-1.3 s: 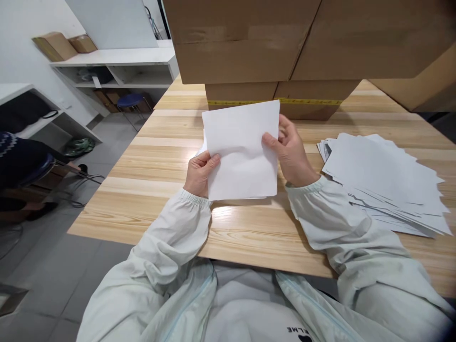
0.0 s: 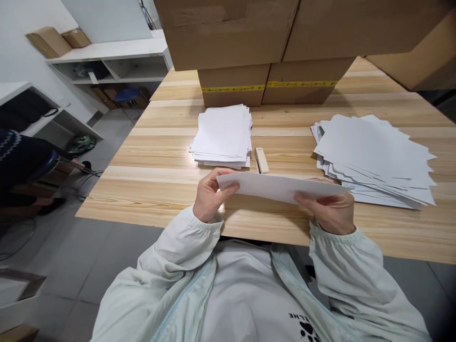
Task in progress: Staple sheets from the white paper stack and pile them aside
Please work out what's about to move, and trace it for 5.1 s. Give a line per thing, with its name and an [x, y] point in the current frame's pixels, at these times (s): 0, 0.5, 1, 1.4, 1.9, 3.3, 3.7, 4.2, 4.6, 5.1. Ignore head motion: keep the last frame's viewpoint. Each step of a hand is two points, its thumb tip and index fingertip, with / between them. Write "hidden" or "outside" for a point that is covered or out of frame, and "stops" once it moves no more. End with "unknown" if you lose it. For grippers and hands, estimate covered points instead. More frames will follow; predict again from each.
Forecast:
white paper sheets: [279, 187] [280, 186] [303, 244] [301, 243] [304, 222] [290, 221] [288, 221] [306, 192] [362, 146] [359, 142]
left hand: [241, 183]/[235, 175] [246, 183]/[240, 181] [257, 197]/[252, 202] [267, 201]/[260, 189] [268, 204]/[274, 198] [266, 193]/[271, 187] [265, 196]/[270, 191] [259, 181]/[268, 184] [225, 151]/[228, 144] [229, 158]/[228, 144]
right hand: [294, 194]/[302, 188] [294, 192]/[300, 190] [395, 186]/[321, 178] [287, 184]/[295, 195] [295, 173]/[307, 183] [245, 140]/[241, 137] [251, 138]/[249, 128] [317, 188]/[315, 186] [373, 140]/[401, 128] [243, 147]/[243, 143]

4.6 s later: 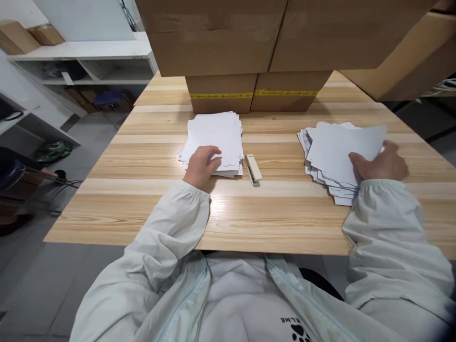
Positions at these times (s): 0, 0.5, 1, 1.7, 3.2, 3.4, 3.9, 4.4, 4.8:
right hand: [352, 146]/[375, 136] [236, 157]/[235, 153] [232, 167]/[228, 157] [232, 168]/[228, 157] [224, 145]/[229, 157] [222, 152]/[227, 158] [222, 159]/[228, 157] [224, 157]/[231, 159] [227, 156]/[230, 159]

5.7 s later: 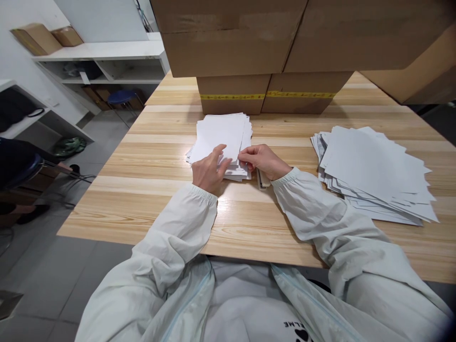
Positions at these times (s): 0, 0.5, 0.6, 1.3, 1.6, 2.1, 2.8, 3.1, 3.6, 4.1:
white paper sheets: [221, 139] [221, 138] [221, 138] [238, 138] [232, 157] [238, 158] [240, 135] [238, 136] [231, 156] [288, 206]
left hand: [228, 159]/[226, 146] [221, 158]/[229, 157] [222, 159]/[229, 158] [226, 164]/[219, 143] [203, 141]/[208, 141] [222, 156]/[226, 155] [169, 138]/[187, 139] [174, 134]/[190, 137] [214, 151]/[211, 150] [265, 205]/[256, 170]
right hand: [238, 158]/[239, 162] [238, 159]/[241, 162] [238, 158]/[240, 161] [239, 150]/[240, 146] [233, 161]/[237, 152] [250, 141]/[251, 126] [251, 136]/[250, 136] [250, 137]/[248, 137] [270, 119]/[253, 143] [289, 204]/[287, 199]

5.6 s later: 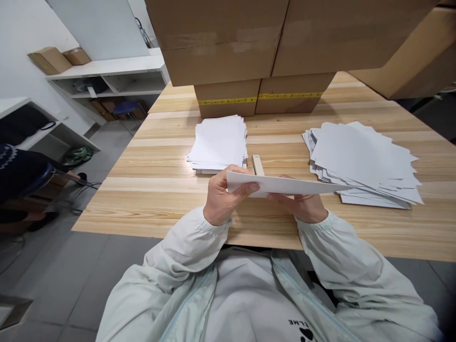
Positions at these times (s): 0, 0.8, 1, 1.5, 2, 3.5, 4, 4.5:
white paper sheets: [281, 186] [295, 228] [292, 221] [290, 216] [287, 224] [347, 147] [339, 148] [339, 148]
left hand: [260, 183]/[252, 181] [274, 220]/[272, 213] [272, 211]/[272, 206] [265, 204]/[269, 199] [261, 202]/[267, 197] [225, 165]/[227, 154] stops
right hand: [267, 195]/[269, 189] [301, 206]/[298, 217] [297, 199]/[295, 210] [317, 175]/[320, 166] [240, 148]/[239, 142] [358, 144]/[366, 149] [239, 155]/[239, 154] [235, 162]/[233, 158]

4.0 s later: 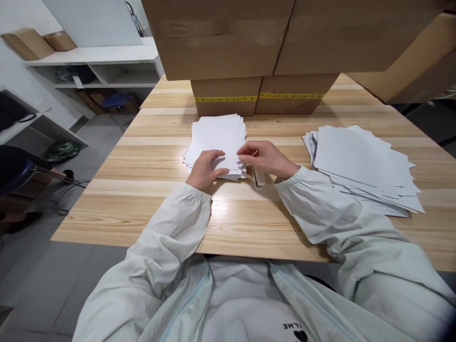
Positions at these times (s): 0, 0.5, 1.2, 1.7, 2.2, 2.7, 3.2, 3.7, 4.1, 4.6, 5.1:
white paper sheets: [216, 139] [216, 139] [217, 142] [230, 123] [217, 143] [220, 150] [220, 148] [228, 154] [222, 162] [222, 160] [230, 142]
left hand: [225, 170]/[225, 156] [223, 168]/[225, 156] [213, 156]/[213, 159] [215, 153]/[210, 144] [177, 132]/[211, 136] [209, 149]/[194, 133] [226, 159]/[218, 152] [224, 160]/[222, 157] [224, 159]/[218, 154] [223, 156]/[217, 154] [217, 155]/[196, 132]
right hand: [240, 159]/[239, 158] [234, 165]/[232, 161] [234, 155]/[236, 157] [243, 141]/[245, 143] [234, 156]/[232, 156] [233, 155]/[231, 151] [228, 168]/[224, 139] [235, 159]/[235, 131] [224, 185]/[221, 141] [222, 187]/[221, 141] [245, 140]/[251, 114]

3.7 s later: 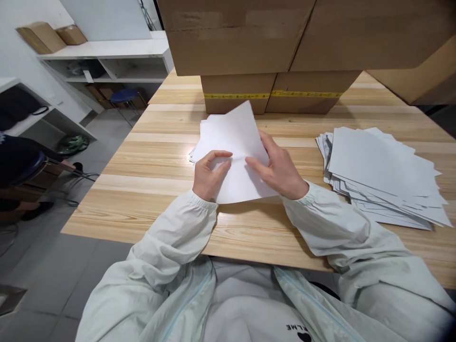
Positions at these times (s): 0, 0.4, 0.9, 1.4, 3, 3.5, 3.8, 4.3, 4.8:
white paper sheets: [237, 154] [231, 162] [231, 160] [239, 141] [240, 140] [301, 135] [295, 156] [255, 161] [268, 163]
left hand: [234, 161]/[231, 157] [235, 159]/[227, 154] [234, 157]/[226, 154] [227, 155]/[205, 130] [219, 149]/[221, 146] [222, 163]/[216, 150] [225, 167]/[211, 146] [238, 158]/[241, 166] [241, 169]/[240, 169]
right hand: [245, 159]/[246, 130] [233, 187]/[232, 141] [231, 189]/[232, 140] [257, 140]/[265, 113] unknown

